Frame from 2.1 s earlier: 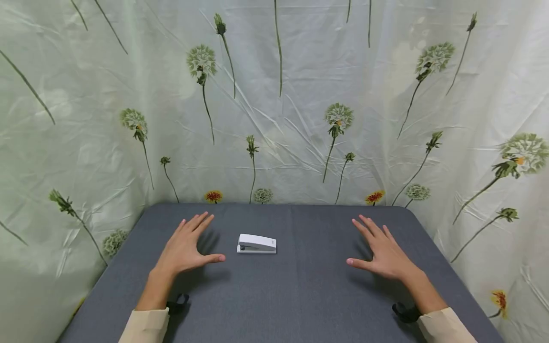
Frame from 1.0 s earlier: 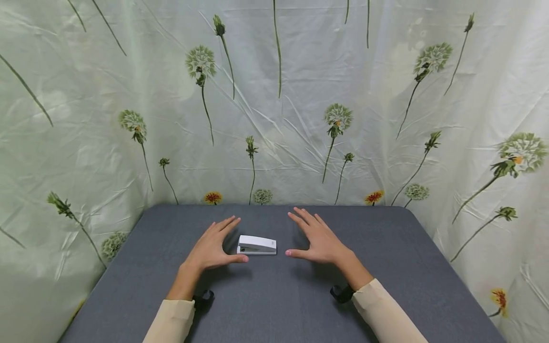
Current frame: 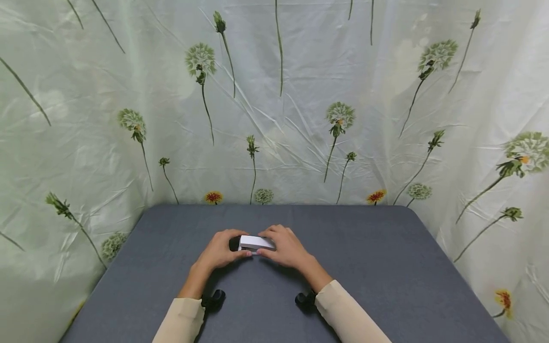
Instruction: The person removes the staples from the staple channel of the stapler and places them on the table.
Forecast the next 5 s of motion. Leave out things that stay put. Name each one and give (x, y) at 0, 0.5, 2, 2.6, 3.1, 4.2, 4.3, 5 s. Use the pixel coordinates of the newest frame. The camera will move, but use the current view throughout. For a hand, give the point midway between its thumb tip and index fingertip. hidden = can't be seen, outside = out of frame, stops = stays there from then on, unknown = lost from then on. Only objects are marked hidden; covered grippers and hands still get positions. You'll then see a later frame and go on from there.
right hand: (255, 245) (249, 244) (261, 233) (273, 235) (282, 237) (295, 244) (296, 245) (288, 236)

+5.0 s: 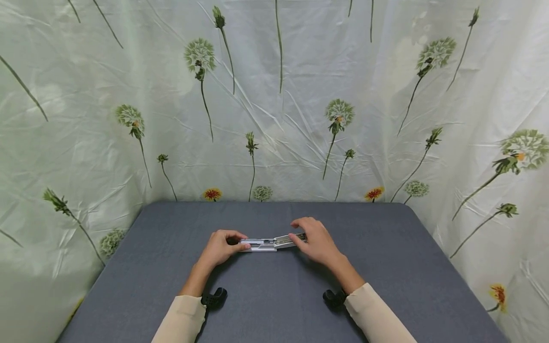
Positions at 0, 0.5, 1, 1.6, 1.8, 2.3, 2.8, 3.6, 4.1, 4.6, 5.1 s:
silver staple strip: hidden hidden (260, 241) (260, 241) (260, 241) (259, 240) (258, 240) (258, 240) (259, 239) (269, 233) (284, 230)
right hand: (287, 233) (264, 242) (262, 246) (261, 246) (260, 247) (258, 245) (257, 244) (256, 242) (259, 241) (268, 236) (283, 233)

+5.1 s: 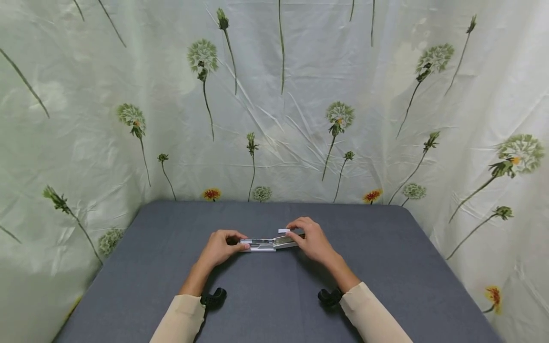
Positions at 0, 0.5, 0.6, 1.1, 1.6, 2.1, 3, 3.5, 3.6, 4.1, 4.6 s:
silver staple strip: (284, 231) (306, 228) (309, 228) (323, 234) (329, 241) (333, 245) stops
right hand: (283, 233) (306, 231) (310, 231) (324, 237) (330, 243) (333, 247) (334, 251) (334, 250) (335, 250) (332, 242) (316, 231)

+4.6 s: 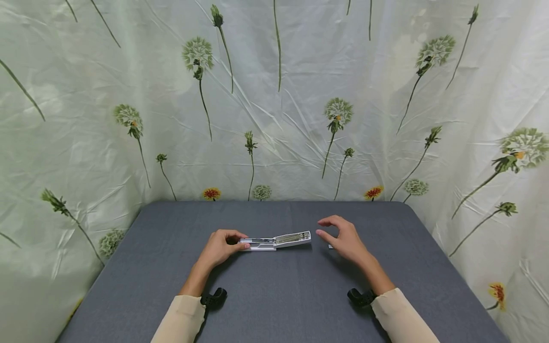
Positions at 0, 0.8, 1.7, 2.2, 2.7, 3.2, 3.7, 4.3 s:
white stapler: (266, 244) (266, 244) (259, 244) (252, 245) stops
right hand: (316, 230) (282, 228) (255, 238) (249, 245) (248, 247) (246, 244) stops

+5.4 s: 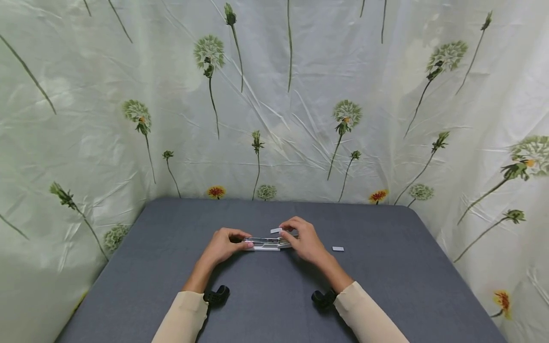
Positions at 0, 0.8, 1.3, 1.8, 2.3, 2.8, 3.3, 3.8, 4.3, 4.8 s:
silver staple strip: (276, 231) (299, 229) (313, 227) (332, 227) (348, 232) (353, 238) (353, 244) (353, 248) stops
right hand: (277, 233) (300, 232) (315, 229) (334, 230) (351, 234) (356, 240) (355, 246) stops

